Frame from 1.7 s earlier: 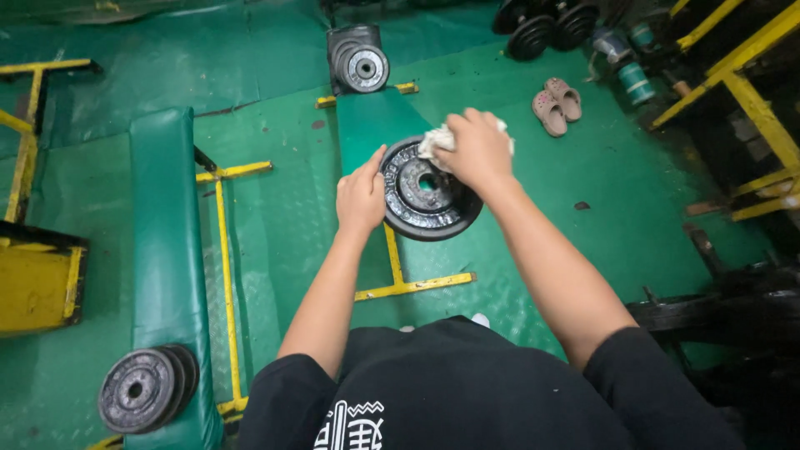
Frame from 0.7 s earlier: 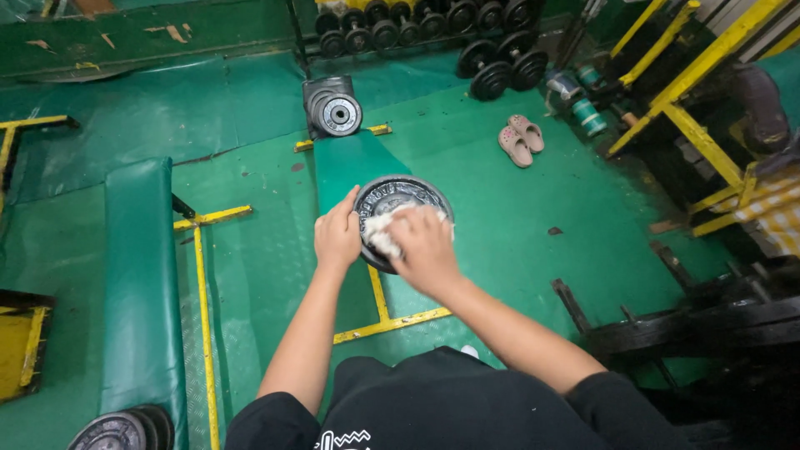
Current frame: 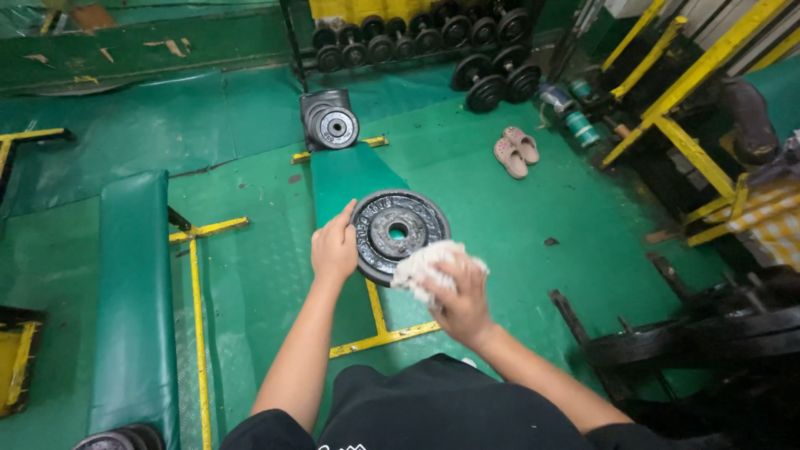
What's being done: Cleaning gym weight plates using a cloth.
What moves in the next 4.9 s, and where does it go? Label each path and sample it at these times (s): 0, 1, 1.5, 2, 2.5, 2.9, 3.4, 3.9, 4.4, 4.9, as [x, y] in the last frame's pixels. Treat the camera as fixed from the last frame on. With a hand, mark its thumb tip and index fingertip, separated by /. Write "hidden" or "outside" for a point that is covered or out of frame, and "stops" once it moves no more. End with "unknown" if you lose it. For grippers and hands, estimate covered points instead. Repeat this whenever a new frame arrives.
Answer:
black weight plate: [398, 234] [400, 234] [402, 233] [410, 233] [410, 236] [408, 234] [432, 234] [465, 235] [481, 230] [421, 227]
white cloth: [431, 266] [441, 280] [446, 276] [459, 273] [461, 222] [462, 214] [481, 221] [492, 213] [516, 189] [456, 164]
left hand: [349, 225]/[352, 202] [352, 226]/[354, 200] [360, 220]/[355, 198] [439, 305]/[445, 229] [419, 288]/[434, 235] [425, 260]/[438, 229] [467, 256]/[469, 227] [510, 257]/[516, 229] [491, 274]/[514, 223] [413, 251]/[395, 204]
right hand: [431, 298]/[421, 280] [450, 250]/[433, 250] [440, 257]/[433, 251] [449, 257]/[446, 240] [457, 253]/[477, 203] [456, 252]/[478, 198] [480, 246]/[475, 209] [486, 230]/[472, 219] [511, 211]/[514, 178] [439, 184]/[456, 152]

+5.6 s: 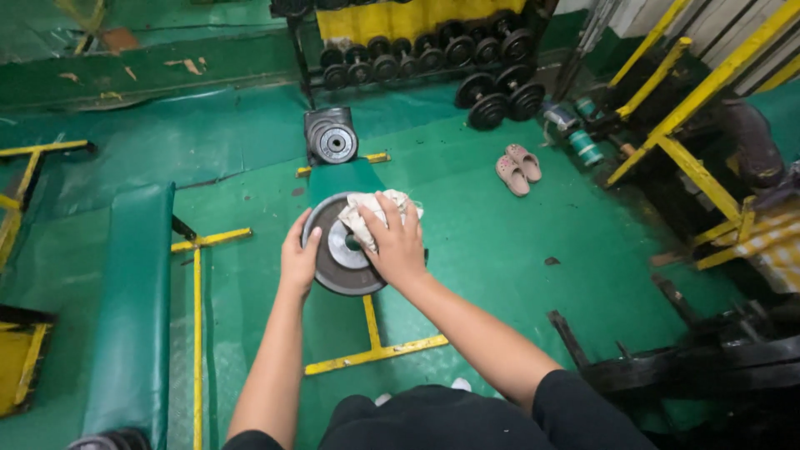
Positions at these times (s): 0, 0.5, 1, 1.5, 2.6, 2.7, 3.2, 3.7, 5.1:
white cloth: [372, 212] [365, 218] [332, 222] [339, 266] [343, 208] [346, 209] [338, 232] [365, 257] [346, 251]
left hand: [319, 230]/[311, 211] [306, 229]/[307, 218] [302, 230]/[305, 216] [300, 234]/[304, 219] [301, 233]/[303, 215] [301, 232]/[303, 214] [298, 235]/[302, 216] [299, 234]/[303, 215] [310, 237]/[303, 218]
right hand: [361, 241]/[360, 208] [356, 241]/[349, 212] [341, 238]/[323, 210] [347, 297]/[313, 279] [339, 227]/[321, 217] [347, 223]/[327, 214] [336, 250]/[316, 239] [359, 280]/[336, 260] [364, 280]/[356, 242]

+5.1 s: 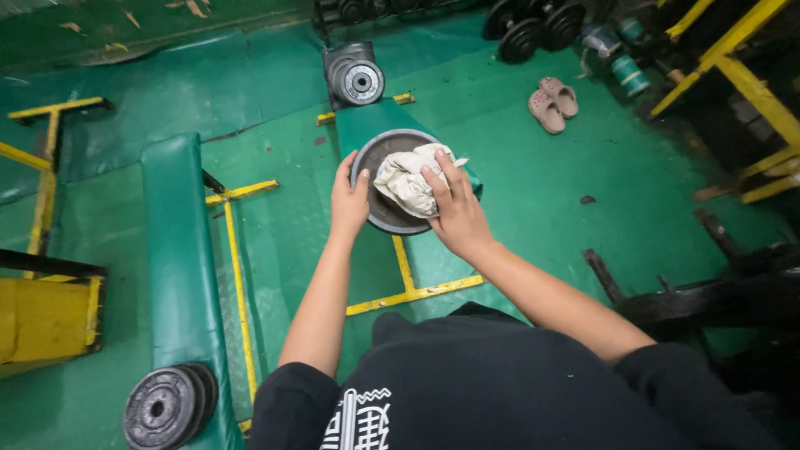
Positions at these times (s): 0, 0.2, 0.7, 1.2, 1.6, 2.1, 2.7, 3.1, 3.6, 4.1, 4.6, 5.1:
black weight plate: [400, 181] [401, 181] [400, 180] [401, 182] [399, 191] [397, 214] [370, 275] [395, 269] [417, 282] [441, 288] [540, 286] [702, 319]
white cloth: [411, 180] [412, 179] [413, 180] [416, 189] [417, 199] [464, 137] [414, 167] [384, 116] [410, 172] [402, 178] stops
left hand: [365, 171]/[355, 152] [366, 170]/[355, 151] [365, 164]/[354, 156] [363, 163]/[362, 180] [362, 177]/[360, 193] [374, 199]/[358, 211] [367, 272]/[344, 277] [393, 267]/[368, 271] [417, 281]/[395, 275] [446, 284]/[426, 274] [533, 295]/[518, 274] [737, 323]/[742, 290]
right hand: [429, 211]/[426, 168] [428, 211]/[424, 170] [426, 210]/[426, 171] [429, 214]/[427, 185] [438, 220]/[426, 196] [473, 152]/[506, 124] [442, 165]/[457, 165] [433, 104]/[440, 107] [422, 213]/[430, 210] [438, 235]/[447, 229] [546, 279]/[527, 302] [669, 285]/[631, 313]

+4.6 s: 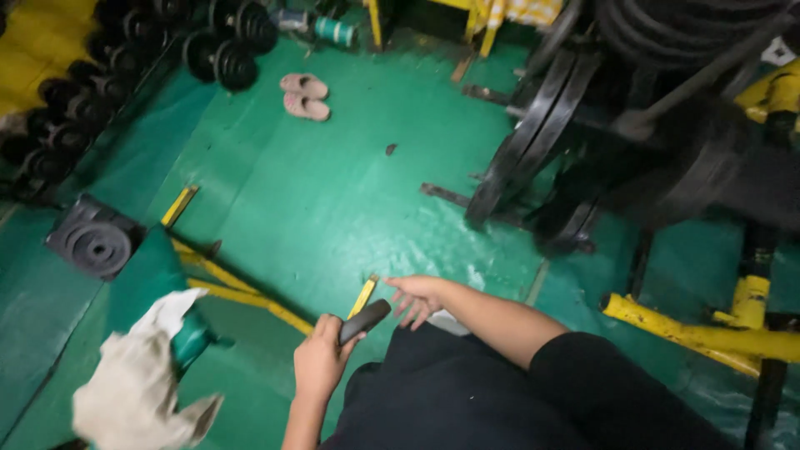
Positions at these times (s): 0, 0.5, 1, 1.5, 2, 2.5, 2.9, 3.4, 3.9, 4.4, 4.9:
black weight plate: [364, 321] [498, 228] [475, 149] [379, 64] outside outside outside outside outside outside outside
left hand: [363, 336]/[340, 330] [481, 253]/[464, 226] [443, 141]/[431, 119] [362, 73]/[367, 84] [382, 12]/[388, 21] outside outside outside outside outside outside
right hand: [385, 279]/[394, 301] [449, 224]/[447, 263] [474, 164]/[466, 179] [393, 89]/[404, 100] [410, 32]/[416, 39] outside outside outside outside outside outside

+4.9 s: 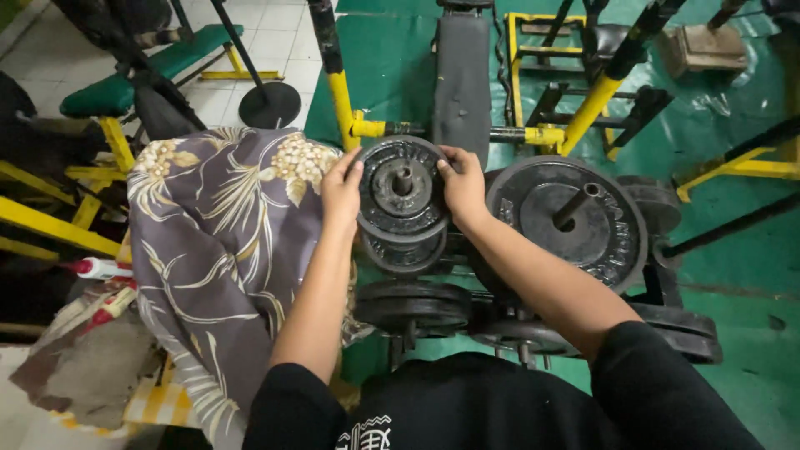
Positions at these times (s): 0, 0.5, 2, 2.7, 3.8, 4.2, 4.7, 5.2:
black weight plate: [402, 188] [401, 210] [483, 261] hidden hidden hidden hidden hidden
left hand: [362, 163]/[360, 149] [367, 189]/[367, 178] [597, 402]/[619, 377] outside outside outside outside outside
right hand: [439, 163]/[441, 151] [436, 191]/[439, 181] [638, 436]/[632, 402] outside outside outside outside outside

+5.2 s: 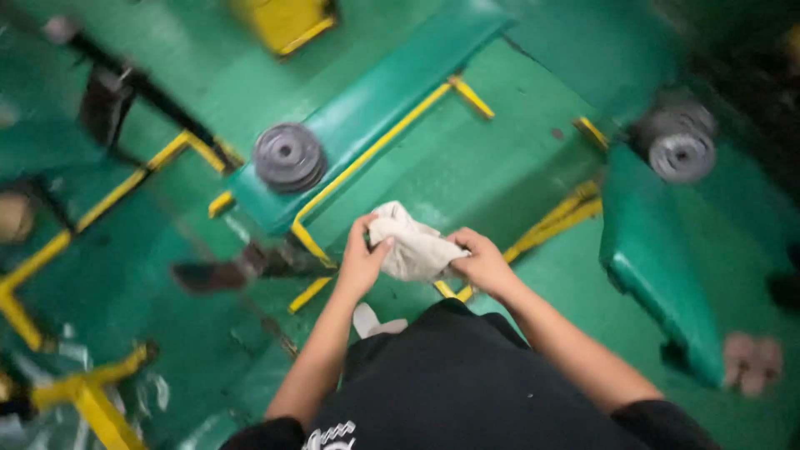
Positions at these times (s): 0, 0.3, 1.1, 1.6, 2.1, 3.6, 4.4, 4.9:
white cloth: [412, 245] [441, 226] [458, 83] [424, 86] [335, 113] [319, 132] [467, 105] [470, 136]
black weight plate: [285, 153] [285, 153] [285, 153] [285, 153] [297, 138] [288, 129] [441, 97] [447, 120]
left hand: [392, 234]/[374, 210] [442, 186]/[434, 167] [450, 64]/[436, 65] [387, 100]/[381, 102] [284, 136]/[253, 126] [287, 127]/[264, 141] [417, 72]/[418, 96] [433, 90]/[425, 111]
right hand: [452, 249]/[446, 230] [476, 214]/[480, 198] [473, 31]/[468, 46] [416, 53]/[410, 63] [320, 97]/[323, 95] [311, 108]/[326, 104] [469, 77]/[479, 73] [479, 107]/[486, 105]

